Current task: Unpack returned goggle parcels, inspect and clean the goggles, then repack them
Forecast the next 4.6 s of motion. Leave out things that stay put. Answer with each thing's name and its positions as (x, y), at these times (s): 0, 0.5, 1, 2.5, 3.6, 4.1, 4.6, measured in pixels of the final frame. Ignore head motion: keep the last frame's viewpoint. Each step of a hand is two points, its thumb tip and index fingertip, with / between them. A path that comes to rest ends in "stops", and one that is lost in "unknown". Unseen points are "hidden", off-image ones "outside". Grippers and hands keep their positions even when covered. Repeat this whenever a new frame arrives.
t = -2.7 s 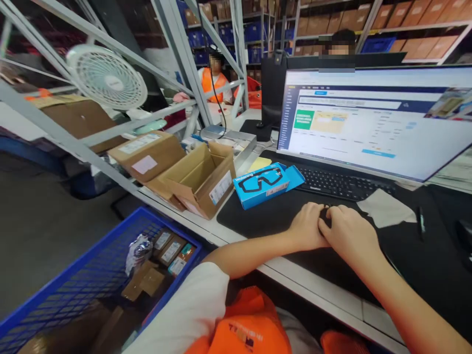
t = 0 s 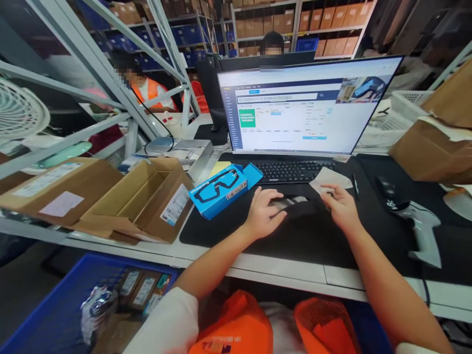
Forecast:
black zippered goggle case: (300, 205) (293, 205) (287, 212) (291, 211) (292, 217) (294, 218) (296, 216)
grey drawstring pouch: (291, 202) (291, 202) hidden (286, 211) (294, 205) (292, 216) (407, 193)
left hand: (285, 214)/(276, 223) (283, 217)/(287, 205) (289, 232)/(290, 212) (282, 239)/(285, 202) (283, 219)/(285, 202) (290, 232)/(290, 207) (288, 219)/(281, 223)
right hand: (317, 196)/(316, 189) (308, 208)/(303, 207) (283, 216)/(282, 216) (302, 209)/(299, 211) (310, 199)/(308, 201) (307, 211)/(303, 212) (428, 181)/(420, 185)

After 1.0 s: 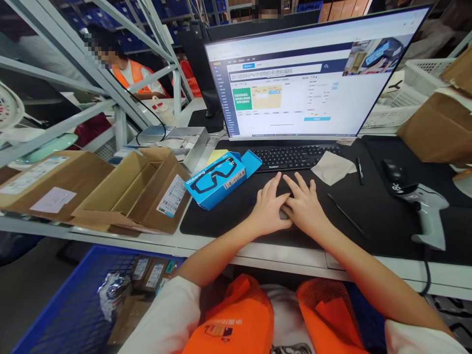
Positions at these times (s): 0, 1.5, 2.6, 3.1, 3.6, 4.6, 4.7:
black zippered goggle case: (287, 200) (289, 199) (289, 204) (294, 204) (297, 201) stops
grey drawstring pouch: hidden (286, 199) (295, 192) (292, 204) (416, 175) (369, 195) (369, 195)
left hand: (289, 219)/(290, 200) (282, 227)/(285, 189) (283, 207)/(285, 189) (291, 219)/(290, 195) (288, 206)/(281, 211) (281, 198)/(282, 196) (284, 204)/(283, 196)
right hand: (283, 204)/(282, 203) (303, 196)/(300, 198) (312, 186)/(309, 187) (308, 198)/(304, 199) (442, 161)/(432, 166) (297, 213)/(299, 219) (295, 214)/(299, 218)

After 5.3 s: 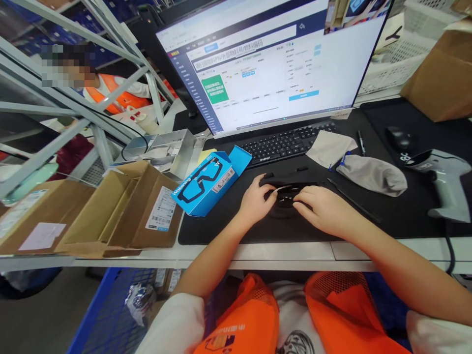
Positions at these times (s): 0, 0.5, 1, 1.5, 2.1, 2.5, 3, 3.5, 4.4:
black zippered goggle case: (289, 194) (288, 192) (290, 188) (265, 175) stops
grey drawstring pouch: (372, 174) (372, 174) (372, 174) (361, 172) (310, 189) (294, 200) (298, 195) (304, 203) (292, 231)
left hand: (274, 193)/(276, 191) (277, 200)/(280, 201) (279, 204)/(281, 197) (284, 212)/(279, 201) (275, 199)/(269, 178) (279, 201)/(277, 200) (285, 215)/(280, 216) (278, 215)/(285, 198) (275, 212)/(279, 209)
right hand: (293, 206)/(293, 206) (282, 221)/(287, 212) (293, 201)/(291, 198) (361, 160)/(358, 160) (322, 173)/(319, 172) (303, 188)/(298, 187) (308, 182)/(303, 180) (308, 183)/(303, 184) (297, 220)/(300, 219)

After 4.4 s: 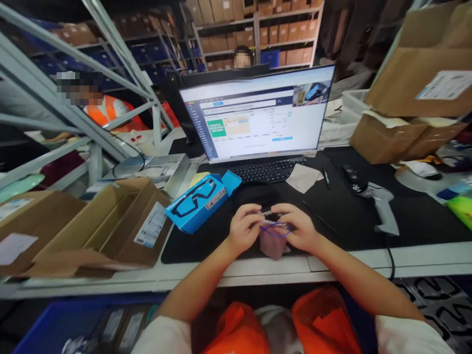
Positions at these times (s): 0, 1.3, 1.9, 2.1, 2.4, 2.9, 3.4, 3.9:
grey drawstring pouch: (272, 237) (283, 228) (268, 228) (270, 228) (267, 229) (271, 224) (274, 221) (273, 210)
black goggles: hidden hidden hidden hidden hidden (274, 216) (280, 213) (295, 200)
left hand: (259, 222)/(263, 220) (273, 231)/(269, 230) (263, 225)/(263, 229) (264, 229)/(263, 231) (263, 226)/(258, 225) (273, 233)/(270, 234) (272, 232)/(268, 210) (269, 227)/(266, 207)
right hand: (276, 228)/(277, 226) (297, 200)/(295, 212) (276, 223)/(277, 220) (280, 224)/(287, 226) (285, 220)/(289, 226) (282, 208)/(286, 212) (285, 204)/(286, 208) (306, 197)/(304, 195)

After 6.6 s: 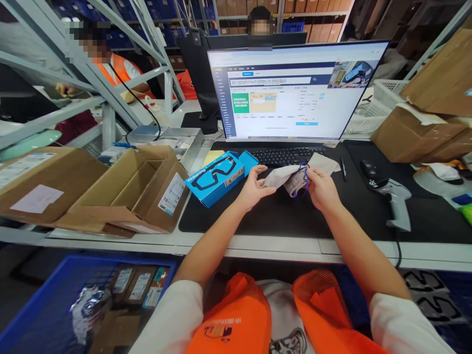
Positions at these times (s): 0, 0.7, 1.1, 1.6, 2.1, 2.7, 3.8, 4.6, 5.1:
black zippered goggle case: (273, 189) (273, 189) (273, 189) (273, 189) (273, 189) (273, 189) (273, 189) (273, 189) (274, 179)
grey drawstring pouch: (285, 178) (269, 165) (260, 162) (251, 173) (251, 165) (228, 226) (251, 208) stops
white protective lens sleeve: hidden hidden hidden hidden (263, 213) (276, 196) (280, 180) (275, 171) (296, 149)
left hand: (277, 188)/(267, 170) (278, 143)/(269, 147) (256, 149)/(251, 149) (249, 142)/(246, 146) (255, 130)/(247, 132) (247, 184)/(232, 190) (267, 181)/(265, 190) (264, 177)/(260, 178) (264, 182)/(265, 175)
right hand: (304, 169)/(305, 177) (312, 172)/(303, 173) (308, 174)/(299, 175) (302, 178)/(293, 182) (290, 188)/(285, 191) (280, 195)/(277, 199) (296, 183)/(291, 182) (300, 189)/(302, 174) (295, 164)/(289, 162)

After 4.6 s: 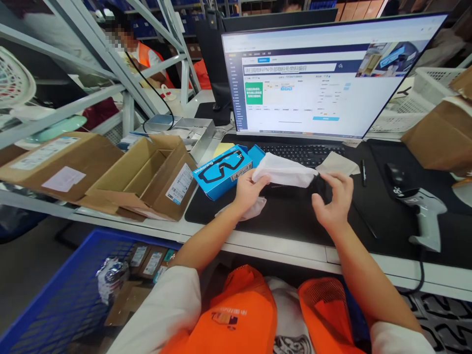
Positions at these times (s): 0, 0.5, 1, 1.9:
black zippered goggle case: (284, 189) (282, 178) (288, 189) (289, 184)
grey drawstring pouch: (251, 208) (251, 208) (251, 208) (266, 223)
white protective lens sleeve: (284, 171) (310, 148) (279, 170) (287, 165)
left hand: (271, 176)/(267, 176) (271, 181)/(273, 173) (275, 185)/(273, 177) (254, 210)/(252, 208)
right hand: (310, 192)/(314, 175) (308, 164)/(301, 161) (284, 177)/(284, 180) (297, 262)/(293, 235)

